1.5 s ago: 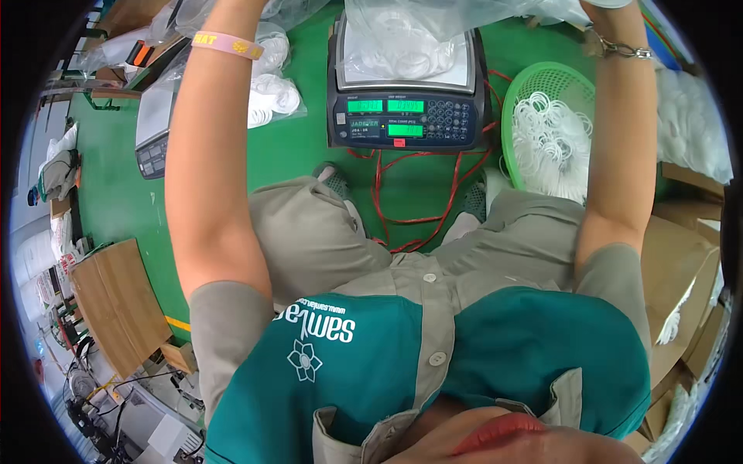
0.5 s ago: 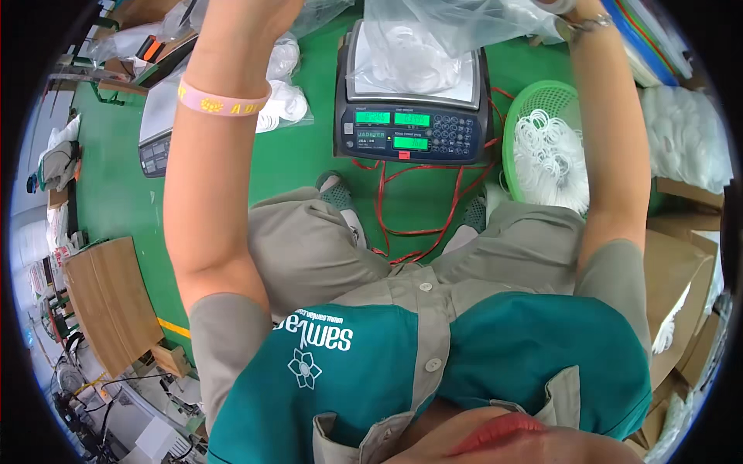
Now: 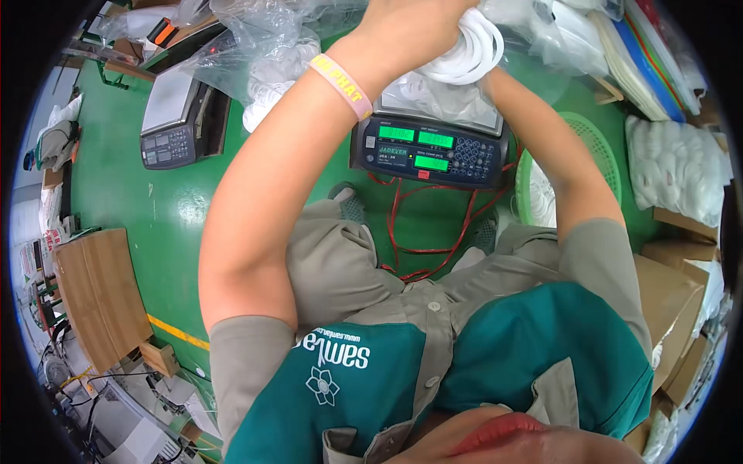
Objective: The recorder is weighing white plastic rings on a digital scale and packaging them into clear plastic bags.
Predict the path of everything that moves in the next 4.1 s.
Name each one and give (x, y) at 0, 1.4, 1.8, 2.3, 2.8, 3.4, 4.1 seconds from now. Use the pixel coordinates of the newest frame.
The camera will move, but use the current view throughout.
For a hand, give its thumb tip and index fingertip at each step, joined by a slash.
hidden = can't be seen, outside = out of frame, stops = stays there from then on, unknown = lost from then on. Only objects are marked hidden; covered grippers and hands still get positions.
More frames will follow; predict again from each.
stack of white plastic rings: (467, 49) hidden (366, 16) (385, 17) hidden hidden hidden
left hand: (451, 12)/(460, 8) outside outside outside outside outside outside
right hand: (398, 43)/(396, 35) (624, 23)/outside (461, 63)/(462, 57) (487, 36)/(489, 23) (597, 24)/(565, 6) (607, 48)/(583, 40) (571, 22)/(559, 30)

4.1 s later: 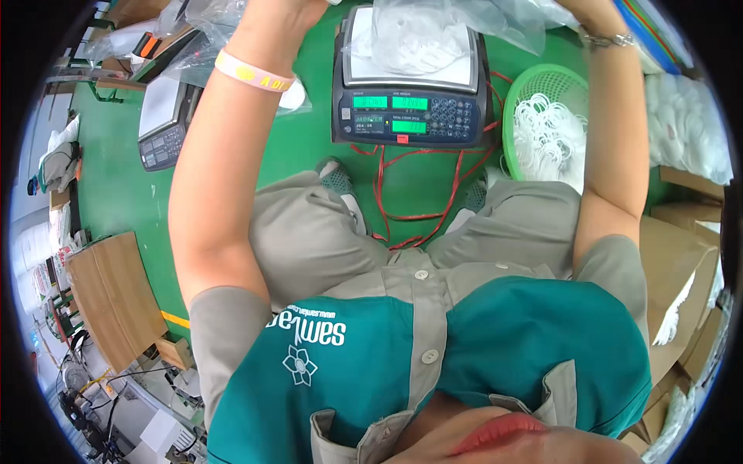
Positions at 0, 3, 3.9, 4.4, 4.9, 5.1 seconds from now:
clear plastic bag of white rings: (430, 35) (267, 73) (310, 94) (253, 72) stops
clear plastic bag: hidden hidden (531, 248) (547, 267) (608, 182) (567, 200)
stack of white plastic rings: hidden (164, 18) (228, 14) (301, 27) (475, 214) (462, 182)
left hand: outside (153, 10)/outside outside outside (514, 193)/(538, 189) (513, 157)/(550, 137)
right hand: outside (636, 115)/(621, 108) (521, 237)/(524, 248) (553, 264)/(547, 265) (644, 88)/(634, 114) (532, 25)/(553, 55)

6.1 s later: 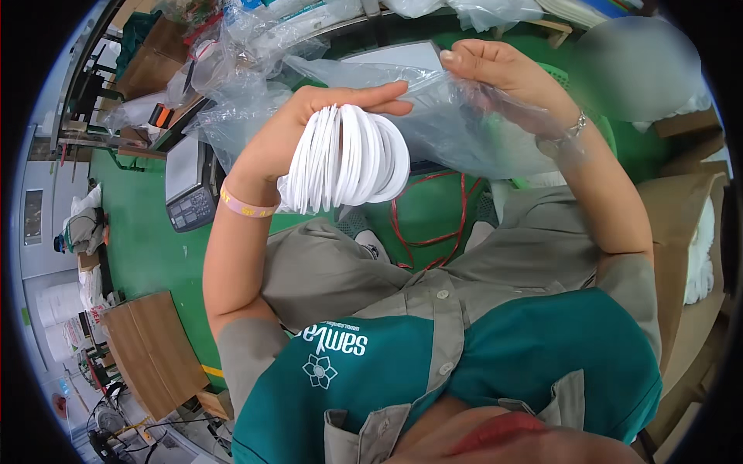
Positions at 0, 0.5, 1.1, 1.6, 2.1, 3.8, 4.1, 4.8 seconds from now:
clear plastic bag: (447, 116) (417, 113) (414, 161) (441, 142) (431, 154) (460, 116) (436, 139) (409, 79)
stack of white plastic rings: (346, 159) (377, 166) (398, 158) (444, 164) (462, 156) (456, 159) hidden hidden
bunch of white plastic rings: hidden hidden hidden hidden hidden (593, 79) (471, 79) hidden
left hand: (377, 124)/(403, 89) (373, 138)/(401, 122) (398, 157)/(385, 130) (338, 122)/(372, 97) (359, 123)/(379, 91) (423, 111)/(433, 64) (456, 99)/(461, 43) outside
right hand: (444, 61)/(467, 81) (476, 41)/(476, 51) (436, 123)/(459, 130) (492, 64)/(487, 70) (512, 151)/(511, 124) (605, 78)/(604, 68) (487, 106)/(482, 72) (463, 1)/outside

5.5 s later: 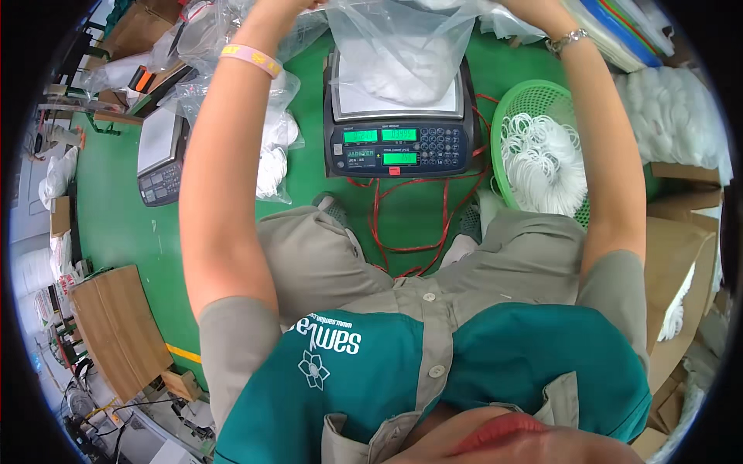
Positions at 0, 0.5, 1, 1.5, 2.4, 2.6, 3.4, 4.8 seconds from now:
clear plastic bag: (401, 52) (376, 59) (394, 83) (430, 100) (405, 64) (383, 63) (390, 62) (417, 116)
bunch of white plastic rings: hidden hidden hidden (496, 164) (590, 67) (436, 20) hidden hidden
left hand: outside (298, 15)/outside (332, 4)/outside (404, 75)/(371, 34) (348, 31)/outside (347, 29)/outside (330, 39)/outside (305, 94)/(285, 17)
right hand: outside outside (517, 142)/(508, 115) (508, 177)/(494, 146) (594, 71)/(597, 63) (463, 13)/outside (543, 42)/(529, 38) (488, 171)/(485, 145)

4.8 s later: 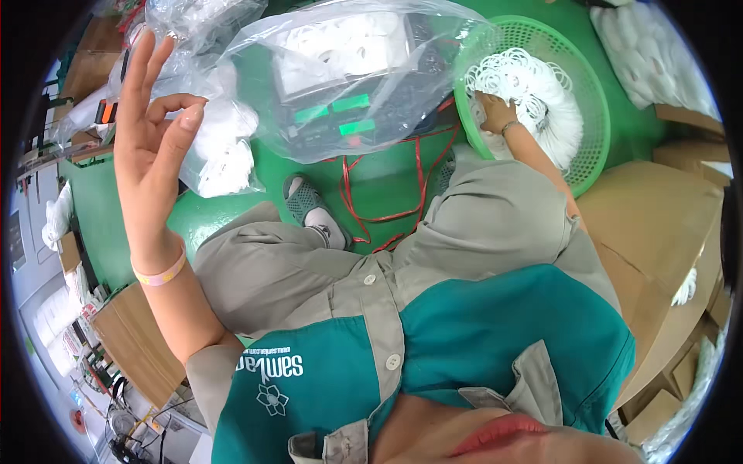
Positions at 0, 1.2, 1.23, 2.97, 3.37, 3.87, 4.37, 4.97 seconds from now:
clear plastic bag: (354, 75) (354, 75) (354, 75) (191, 178) (183, 139) (195, 125) (187, 101) (187, 101)
clear plastic bag: hidden hidden hidden hidden hidden (523, 245) (604, 220) (378, 196)
left hand: (194, 105)/(158, 36) (231, 103)/(214, 46) (228, 101)/(210, 44) unknown
right hand: (485, 124)/(481, 96) (539, 20)/(528, 7) (530, 36)/(525, 23) (506, 105)/(503, 103) (492, 213)/(489, 212) (531, 254)/(529, 255) (698, 191)/(684, 166) (488, 52)/(468, 37)

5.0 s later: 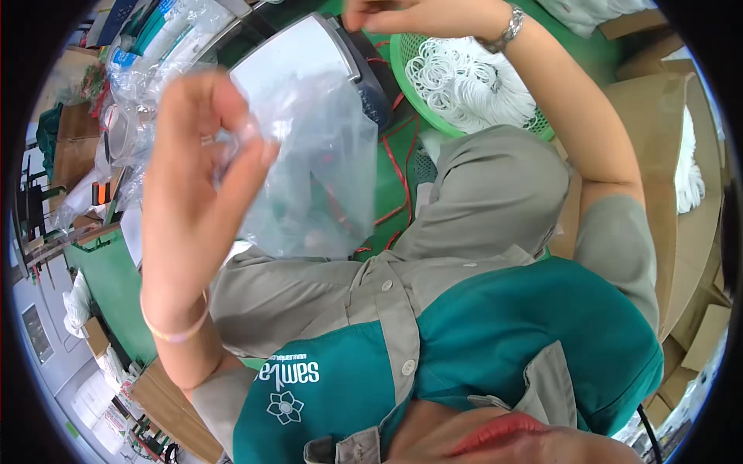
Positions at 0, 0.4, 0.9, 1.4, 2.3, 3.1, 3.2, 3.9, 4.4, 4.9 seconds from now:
clear plastic bag: (308, 168) (309, 176) (319, 122) (310, 116) (345, 99) (335, 113) (332, 111) (267, 129) (253, 84) (258, 58)
bunch of white plastic rings: hidden hidden hidden (490, 70) (359, 114) (330, 110) (328, 109) hidden hidden hidden
bunch of white plastic rings: hidden hidden hidden hidden hidden (520, 78) (519, 87) (321, 73) hidden hidden
left hand: (258, 145)/(243, 101) (233, 190)/(243, 164) (245, 154)/(251, 124) (250, 147)/(245, 87) (326, 117)/(326, 43) (264, 137)/(271, 69) (266, 134)/(275, 65) (259, 108)/(237, 7) (155, 70)/(142, 35) (167, 37)/outside
right hand: (379, 30)/(362, 26) (479, 116)/(441, 82) (522, 110)/(493, 101) (495, 83)/(496, 64) (408, 101)/(389, 83) (522, 96)/(522, 84) (525, 92)/(529, 81) (331, 85)/(313, 70) (250, 8)/outside (279, 4)/outside

